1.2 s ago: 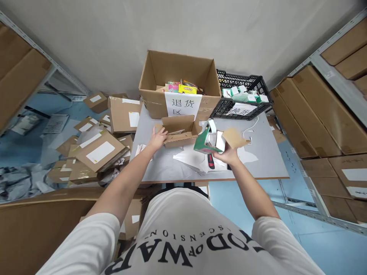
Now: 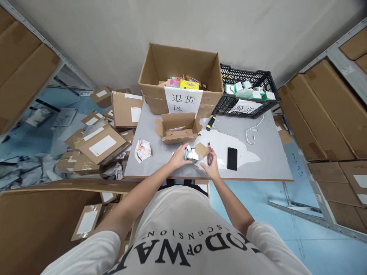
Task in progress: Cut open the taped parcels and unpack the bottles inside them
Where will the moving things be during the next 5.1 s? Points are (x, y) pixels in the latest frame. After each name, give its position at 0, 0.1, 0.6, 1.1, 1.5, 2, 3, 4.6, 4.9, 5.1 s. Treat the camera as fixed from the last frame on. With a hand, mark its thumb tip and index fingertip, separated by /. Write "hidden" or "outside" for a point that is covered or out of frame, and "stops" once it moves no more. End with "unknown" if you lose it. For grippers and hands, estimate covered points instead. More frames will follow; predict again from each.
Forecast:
green and white product box: (191, 155) (192, 156) (192, 156) (189, 155) (189, 157) (190, 155) (189, 151) (185, 159) stops
light blue bottle: hidden hidden hidden hidden hidden hidden (196, 147) (196, 159) (196, 162) (199, 162)
left hand: (193, 163)/(189, 144) (193, 163)/(190, 144) (194, 165)/(186, 141) (193, 163)/(185, 141) (191, 162)/(187, 143) (193, 163)/(186, 142) (191, 161)/(187, 145) (189, 166)/(202, 164) (187, 167)/(202, 169) (189, 166)/(200, 165)
right hand: (202, 162)/(212, 151) (200, 161)/(209, 150) (203, 155)/(200, 149) (195, 158)/(194, 153) (192, 160)/(193, 150) (192, 159)/(194, 149) (202, 147)/(201, 135) (212, 147)/(209, 135) unknown

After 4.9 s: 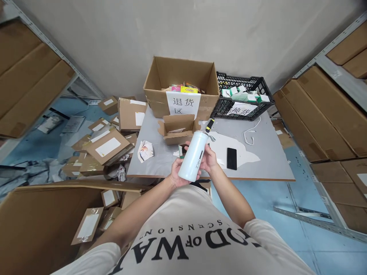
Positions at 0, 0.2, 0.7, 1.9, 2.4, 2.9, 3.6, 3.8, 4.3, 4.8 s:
light blue bottle: (194, 155) (197, 154) (197, 152) (191, 134) (188, 143) (183, 145) (182, 147) (182, 149) hidden hidden
left hand: (185, 159)/(200, 161) (188, 158)/(198, 159) (197, 169)/(193, 157) (180, 159)/(173, 144) (186, 160)/(180, 141) stops

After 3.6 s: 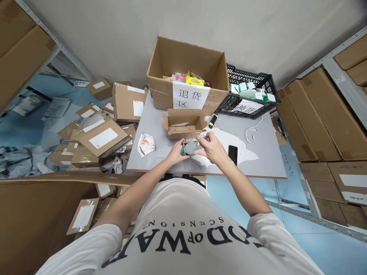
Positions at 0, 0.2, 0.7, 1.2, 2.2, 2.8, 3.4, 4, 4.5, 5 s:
right hand: (194, 153)/(195, 139) (188, 154)/(190, 141) (183, 155)/(187, 145) (182, 156)/(187, 145) (207, 154)/(214, 142) (227, 157)/(238, 159) (228, 157)/(237, 157) (228, 157)/(238, 155) (230, 164)/(234, 158) (229, 164)/(241, 156)

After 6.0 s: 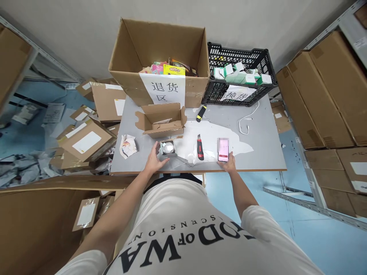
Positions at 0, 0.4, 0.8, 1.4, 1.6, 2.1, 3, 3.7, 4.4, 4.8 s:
left hand: (170, 159)/(157, 141) (169, 158)/(158, 141) (168, 158)/(161, 141) (169, 159)/(166, 143) (170, 160)/(168, 145) (172, 160)/(169, 143) (170, 160)/(167, 143) (170, 159)/(166, 145) (170, 160)/(165, 141) (172, 160)/(168, 143)
right hand: (218, 161)/(232, 152) (215, 156)/(225, 149) (192, 158)/(196, 145) (176, 158)/(177, 147) (176, 159)/(177, 147) (173, 162)/(178, 147) (174, 162)/(179, 147) (174, 162)/(179, 148) (176, 159)/(183, 140) (181, 140)/(179, 136)

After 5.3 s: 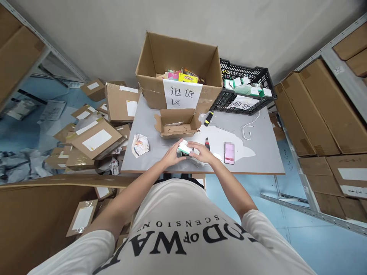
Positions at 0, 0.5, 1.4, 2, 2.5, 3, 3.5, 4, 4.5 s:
green and white product box: (184, 150) (184, 151) (183, 152) (183, 151) (203, 138) (217, 98) (226, 74) stops
left hand: (186, 159)/(182, 139) (186, 159)/(185, 145) (185, 159)/(183, 139) (185, 161)/(182, 140) (173, 155)/(169, 141) (177, 145)/(169, 130) (175, 144)/(169, 129) (175, 143)/(169, 129) (170, 140)/(152, 130)
right hand: (189, 155)/(186, 146) (185, 160)/(186, 149) (184, 159)/(181, 146) (188, 159)/(184, 149) (209, 140)/(210, 132) unknown

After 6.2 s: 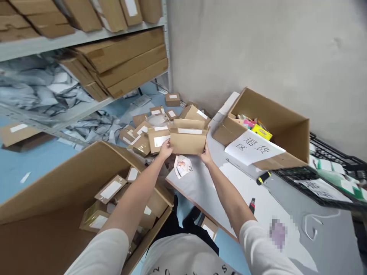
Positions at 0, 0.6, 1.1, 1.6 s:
open brown cardboard mailer box: (188, 138) (166, 134) stops
crumpled printed paper: (183, 166) (183, 166) (176, 160) hidden
right hand: (196, 153)/(205, 141) (184, 149)/(190, 142) (175, 162)/(180, 159) (179, 168)/(184, 163)

